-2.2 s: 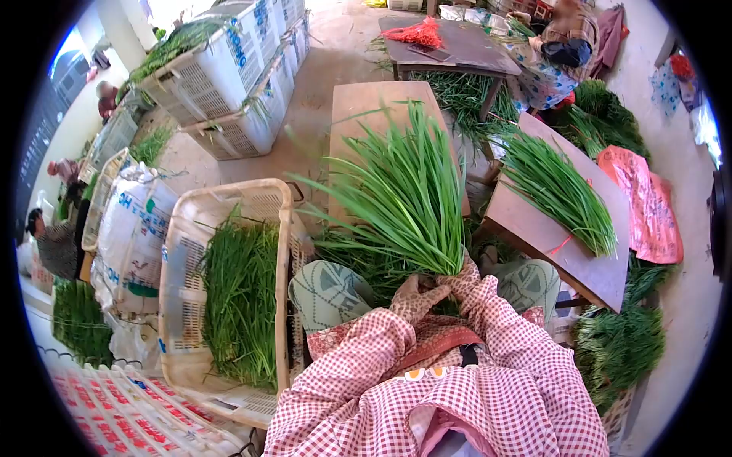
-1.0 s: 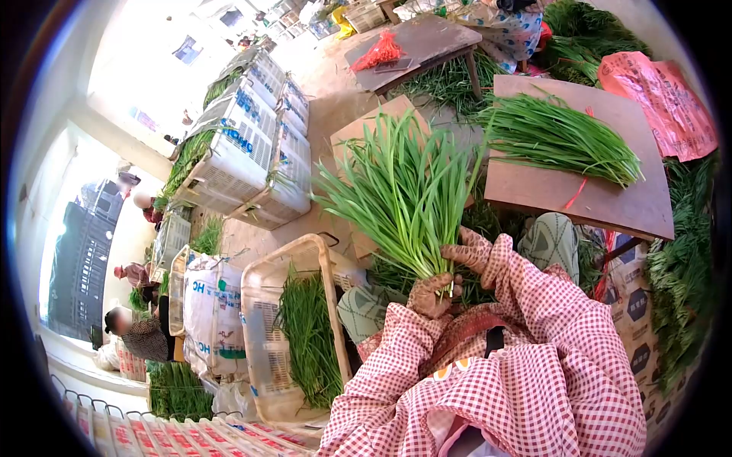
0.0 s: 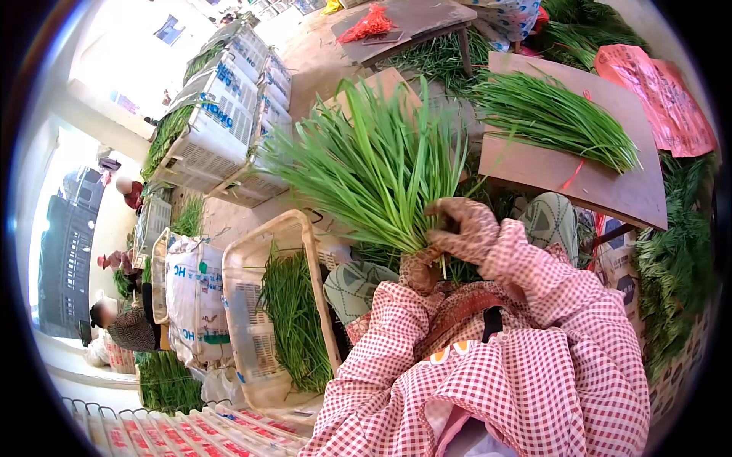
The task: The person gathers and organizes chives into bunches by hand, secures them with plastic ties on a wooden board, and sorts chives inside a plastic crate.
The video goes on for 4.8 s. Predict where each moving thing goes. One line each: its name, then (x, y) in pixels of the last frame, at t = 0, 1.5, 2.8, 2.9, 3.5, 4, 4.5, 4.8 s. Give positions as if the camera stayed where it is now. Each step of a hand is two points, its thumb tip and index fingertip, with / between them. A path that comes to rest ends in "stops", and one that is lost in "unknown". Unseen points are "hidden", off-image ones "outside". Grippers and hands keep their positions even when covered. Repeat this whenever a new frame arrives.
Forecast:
bunch of green chives: (383, 177) (340, 178) (383, 193) (403, 151) (528, 47) (453, 127) (415, 149) (384, 178)
left hand: (428, 249)/(430, 251) (407, 254)/(402, 234) (418, 231)/(412, 221) (443, 205)/(437, 194) (551, 128)/(545, 119) (454, 140)/(464, 129) (420, 153)/(429, 130) (376, 177)/(386, 149)
right hand: (436, 234)/(433, 213) (404, 252)/(401, 216) (450, 271)/(434, 234) (472, 242)/(457, 199) (561, 112)/(543, 88) (485, 155)/(470, 119) (515, 196)/(502, 129) (510, 218)/(514, 165)

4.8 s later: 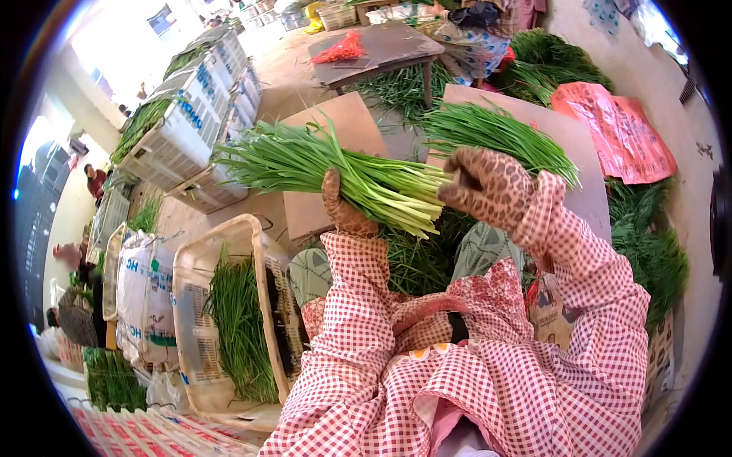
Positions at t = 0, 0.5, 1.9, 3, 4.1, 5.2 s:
bunch of green chives: (337, 174) (228, 229) (237, 240) (261, 219) (241, 226) (280, 225)
left hand: (331, 172)/(341, 151) (210, 237)/(211, 209) (215, 247)/(223, 222) (261, 210)/(271, 192) (226, 229)/(236, 203) (259, 236)/(268, 209)
right hand: (439, 201)/(449, 167) (465, 266)/(467, 260) (445, 247)/(443, 226) (386, 260)/(389, 250) (418, 258)/(417, 233) (352, 259)/(351, 265)

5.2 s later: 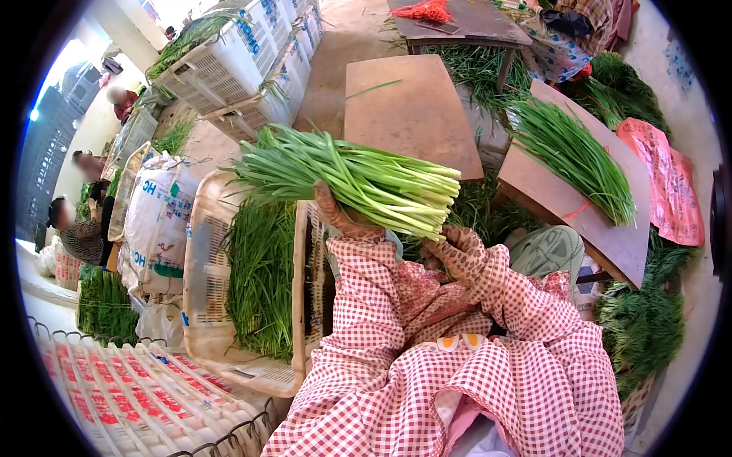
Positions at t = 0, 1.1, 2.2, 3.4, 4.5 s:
bunch of green chives: (349, 177) (410, 100) (409, 158) (528, 169) (610, 156)
left hand: (321, 185)/(337, 154) (422, 114)/(436, 109) (448, 202)/(439, 203) (496, 158)/(514, 150) (605, 204)/(627, 176)
right hand: (427, 237)/(420, 242) (446, 198)/(453, 148) (436, 223)/(443, 215) (581, 198)/(568, 189) (630, 200)/(631, 185)

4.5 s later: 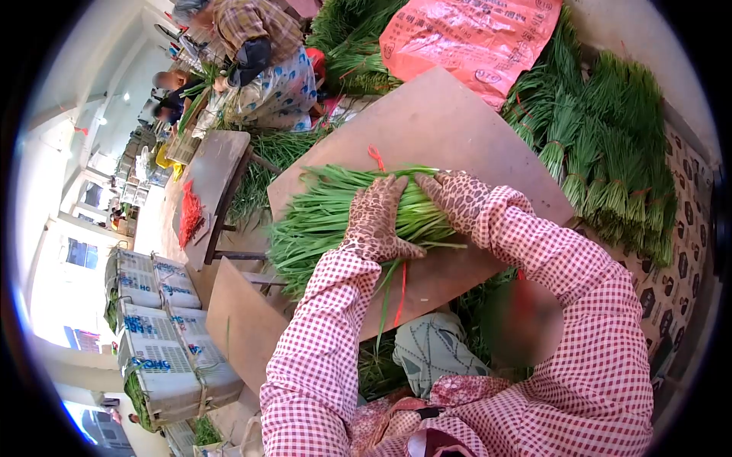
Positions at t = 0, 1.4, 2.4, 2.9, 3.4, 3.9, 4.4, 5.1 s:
bunch of green chives: (349, 217) (360, 222) (353, 229) (357, 228) (346, 232) (343, 216) (331, 246) (335, 247)
left hand: (413, 248)/(401, 176) (412, 246)/(399, 185) (414, 250)/(404, 201) (417, 255)/(406, 202) (416, 245)/(382, 189) (394, 236)/(385, 170) (399, 263)/(378, 202) (399, 259)/(380, 205)
right hand: (426, 215)/(410, 190) (532, 208)/(534, 202) (464, 136)/(456, 132) (435, 151)/(422, 156) (373, 208)/(392, 182) (385, 207)/(400, 178) (394, 230)/(406, 199) (386, 220)/(401, 197)

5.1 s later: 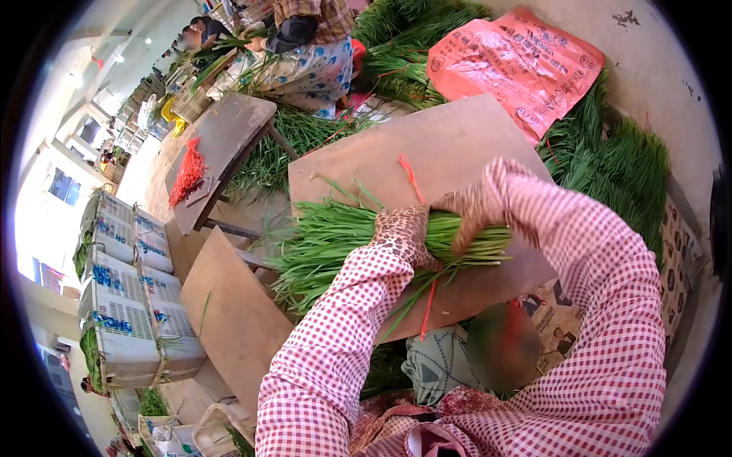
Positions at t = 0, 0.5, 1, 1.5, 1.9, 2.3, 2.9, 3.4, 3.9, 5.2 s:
red plastic tie: (429, 306) (426, 197) (406, 193) (438, 208) (430, 228) (430, 229) (433, 228) (436, 231) (435, 283) (430, 229)
right hand: (441, 227)/(448, 208) (409, 175)/(423, 163) (392, 180)/(399, 179) (436, 195)/(434, 197) (463, 251)/(457, 235) (484, 254)/(484, 236) (496, 246)/(498, 233) (447, 275)/(443, 257) (442, 320)/(429, 305) (441, 247)/(424, 217)

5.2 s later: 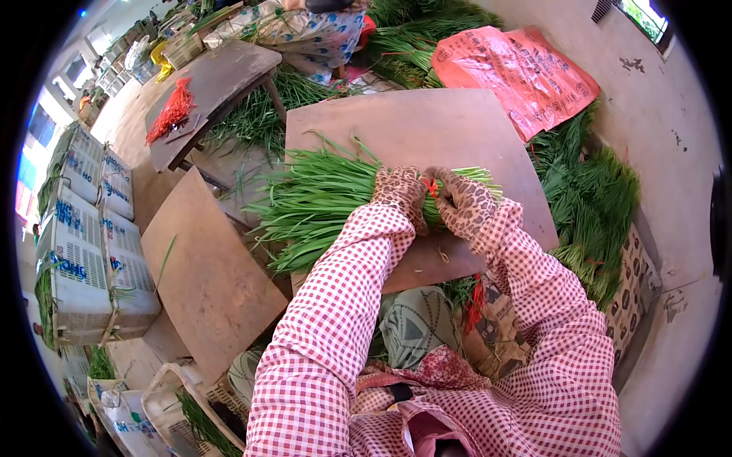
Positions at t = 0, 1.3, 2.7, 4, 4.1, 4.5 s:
bunch of green chives: (366, 200) (385, 207) (392, 192) (396, 186) (394, 189) (447, 226)
red plastic tie: (431, 187) (436, 208) (461, 209) (462, 206) (458, 211) (462, 266)
left hand: (420, 231)/(424, 172) (448, 237)/(446, 248) (434, 237)/(426, 230) (289, 209)/(289, 211) (281, 258)/(272, 247) (423, 309)/(416, 293)
right hand: (445, 201)/(433, 172) (465, 233)/(460, 236) (455, 233)/(444, 182) (454, 228)/(444, 184) (454, 227)/(444, 187) (479, 259)/(460, 231)

